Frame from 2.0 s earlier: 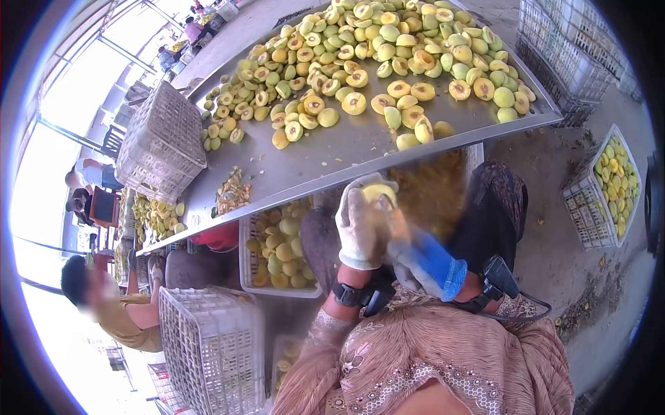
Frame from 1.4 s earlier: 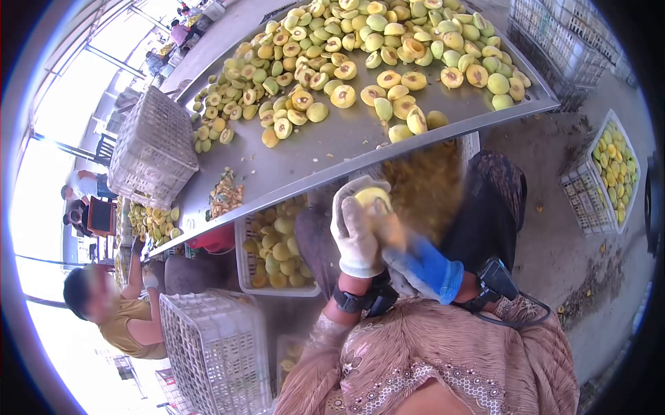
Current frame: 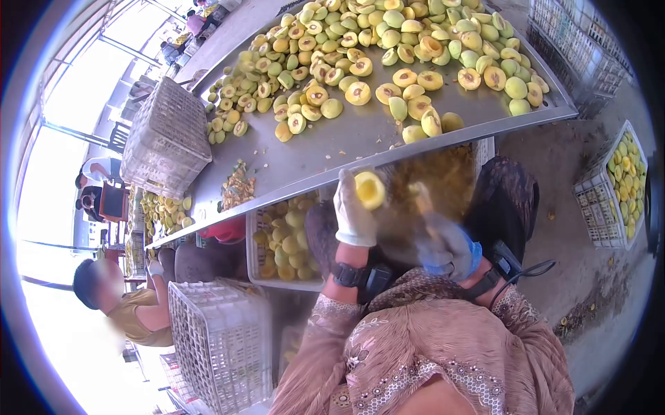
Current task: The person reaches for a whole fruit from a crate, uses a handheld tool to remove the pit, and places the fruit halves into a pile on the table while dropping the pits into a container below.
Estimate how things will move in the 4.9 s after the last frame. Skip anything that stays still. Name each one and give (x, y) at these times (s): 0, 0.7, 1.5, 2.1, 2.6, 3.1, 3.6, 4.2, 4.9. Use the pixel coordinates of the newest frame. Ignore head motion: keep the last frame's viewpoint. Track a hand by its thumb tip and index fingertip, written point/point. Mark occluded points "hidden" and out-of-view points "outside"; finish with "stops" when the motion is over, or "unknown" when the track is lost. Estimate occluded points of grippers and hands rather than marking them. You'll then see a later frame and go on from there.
wooden-handled pitting tool: (423, 202) (433, 208) (408, 199) (406, 217) (400, 222) (406, 217) (417, 202) (445, 191) (405, 190)
yellow-green peach half: (398, 108) (402, 99) (379, 168) (384, 190) (389, 198) (403, 195) hidden hidden hidden
yellow peach half: (414, 135) (414, 135) (414, 135) (414, 135) (414, 135) (414, 135) (414, 135) (417, 130) (370, 164)
left hand: (337, 172)/(365, 170) (395, 122)/(407, 90) (356, 157)/(375, 156) (377, 190)/(382, 175) (375, 181)/(394, 180) (385, 173)/(409, 180) (307, 203)/(297, 196) (423, 135)/(415, 121) (339, 149)/(372, 143)
right hand: (426, 221)/(420, 237) (442, 215)/(425, 229) (405, 223)/(399, 214) (399, 233)/(395, 235) (400, 240)/(402, 258) (420, 220)/(415, 241) (428, 207)/(415, 227) (455, 198)/(439, 218) (406, 204)/(403, 222)

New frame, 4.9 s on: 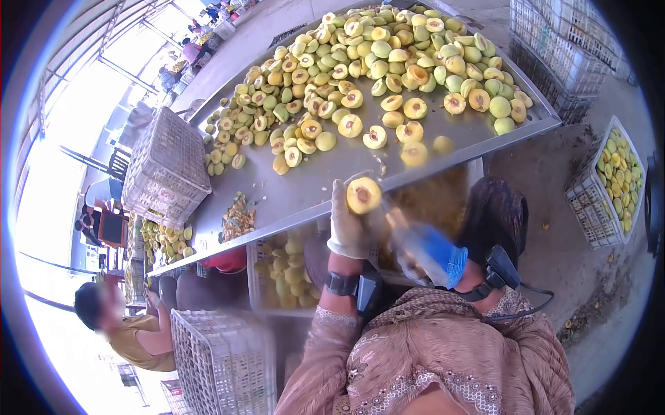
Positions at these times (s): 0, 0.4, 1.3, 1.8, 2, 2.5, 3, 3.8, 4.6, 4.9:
wooden-handled pitting tool: (396, 218) (389, 229) (398, 249) (421, 237) (421, 233) (446, 226) (420, 220) (394, 242) (401, 259) (398, 243)
yellow peach half: (364, 195) (371, 214) (389, 231) (322, 237) hidden hidden hidden hidden hidden hidden
yellow peach half: (414, 155) (414, 155) (414, 155) (414, 155) (414, 155) (425, 149) (362, 175) (371, 226) (382, 247) (386, 225)
left hand: (334, 182)/(365, 175) (342, 202)/(370, 197) (372, 211)/(393, 216) (302, 217)/(317, 220) (294, 212)/(270, 202) (431, 155)/(410, 144) (322, 161)/(360, 153) (343, 204)/(377, 213) (379, 206)/(392, 235) (375, 218)/(388, 211)
right hand: (398, 230)/(396, 247) (387, 242)/(388, 253) (396, 263)/(399, 276) (424, 237)/(418, 254) (423, 236)/(417, 252) (450, 229)/(439, 250) (421, 234)/(418, 247) (389, 261)/(394, 257) (395, 272)/(394, 262) (401, 262)/(393, 263)

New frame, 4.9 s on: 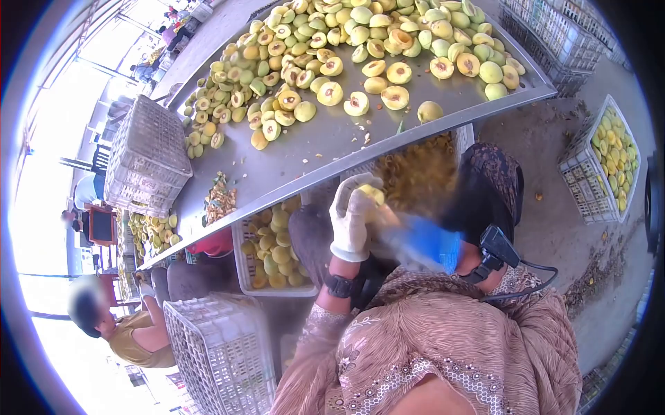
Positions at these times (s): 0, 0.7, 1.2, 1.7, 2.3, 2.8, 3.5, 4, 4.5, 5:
wooden-handled pitting tool: (386, 216) (395, 214) (375, 225) (416, 191) (431, 189) (421, 177) (374, 196) (368, 214) (383, 229) (385, 224)
yellow peach half: (370, 196) (390, 195) (381, 192) (293, 225) hidden hidden hidden hidden hidden hidden
yellow peach half: (356, 104) (356, 104) (356, 104) (356, 104) (356, 103) (350, 113) (336, 183) (349, 193) (363, 208) (373, 205)
left hand: (358, 189)/(372, 181) (381, 177)/(396, 189) (359, 173)/(387, 177) (282, 213)/(293, 208) (359, 106)/(337, 94) (344, 109)/(346, 103) (290, 175)/(334, 156) (328, 202)/(348, 177) (340, 194)/(366, 193) (353, 190)/(376, 190)
right hand: (389, 236)/(380, 238) (408, 226)/(406, 248) (384, 247)/(387, 268) (423, 192)/(416, 212) (433, 197)/(428, 215) (418, 189)/(418, 206) (371, 219)/(371, 223) (365, 237)/(369, 241) (377, 252)/(385, 238) (384, 244)/(386, 252)

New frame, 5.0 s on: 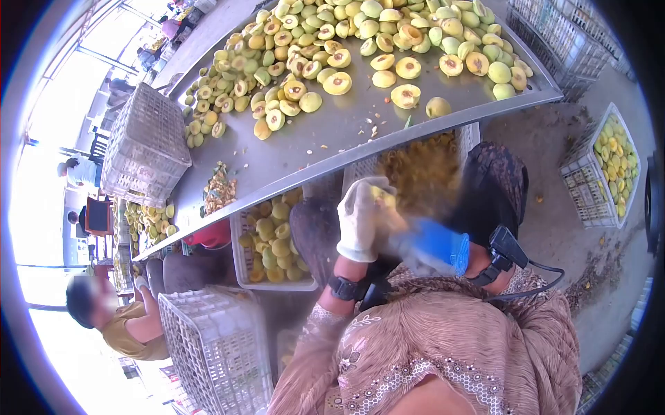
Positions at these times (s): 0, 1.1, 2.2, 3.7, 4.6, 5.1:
wooden-handled pitting tool: (394, 218) (392, 220) (441, 189) (403, 200) (455, 198) (441, 167)
yellow peach half: (405, 96) (405, 96) (415, 97) (378, 168) hidden hidden
yellow peach half: (437, 108) (437, 108) (437, 108) (437, 108) (445, 109) (386, 115)
left hand: (364, 182)/(385, 183) (363, 169)/(392, 176) (420, 102)/(405, 83) (349, 153)/(375, 149) (437, 117)/(450, 101) (367, 94)/(390, 94)
right hand: (393, 238)/(394, 247) (405, 224)/(403, 245) (443, 197)/(433, 212) (414, 210)/(413, 233) (455, 205)/(444, 221) (444, 188)/(436, 197)

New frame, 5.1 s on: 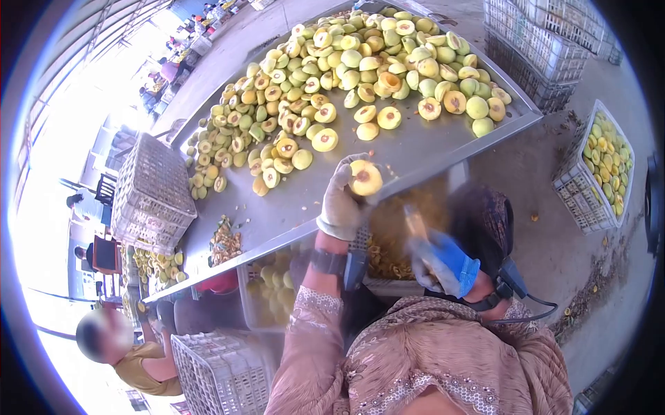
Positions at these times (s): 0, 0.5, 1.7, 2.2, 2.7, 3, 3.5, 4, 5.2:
wooden-handled pitting tool: (415, 223) (373, 249) (395, 259) (333, 221) (287, 274) (290, 275) (291, 282) (306, 233) (357, 23)
yellow peach half: (365, 177) (358, 228) (287, 264) hidden hidden hidden hidden hidden hidden
heap of peach halves: (330, 81) (330, 81) (330, 81) (330, 81) (330, 81) (330, 81) (330, 81) (330, 81) (309, 94)
left hand: (344, 163)/(366, 157) (330, 216)/(355, 209) (270, 247)/(287, 248) (220, 214)/(239, 213) (243, 214)/(251, 209) (281, 224)/(276, 217) (304, 253)/(298, 244) (255, 280)/(259, 260) (243, 119)/(238, 118)
right hand: (416, 243)/(412, 249) (368, 266)/(368, 269) (403, 273)/(398, 280) (327, 258)/(331, 245) (282, 308)/(286, 290) (284, 304)/(287, 292) (289, 306)/(293, 302) (300, 262)/(307, 257) (351, 31)/(358, 26)

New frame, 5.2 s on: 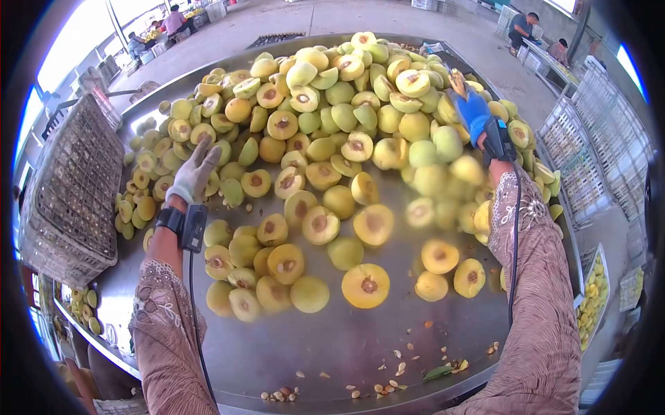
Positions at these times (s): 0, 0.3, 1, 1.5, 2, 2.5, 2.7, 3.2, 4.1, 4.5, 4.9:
wooden-handled pitting tool: (458, 84) (432, 111) (385, 268) hidden hidden outside outside outside outside outside outside
heap of peach halves: (338, 150) (351, 177) (375, 292) (396, 275) stops
left hand: (217, 150)/(208, 139) (280, 164)/(269, 140) (340, 293)/(338, 252) (322, 319)/(322, 295) (303, 293)/(296, 280) outside outside outside outside outside outside
right hand: (448, 90)/(453, 86) (415, 122)/(424, 115) (398, 287)/(397, 259) unknown

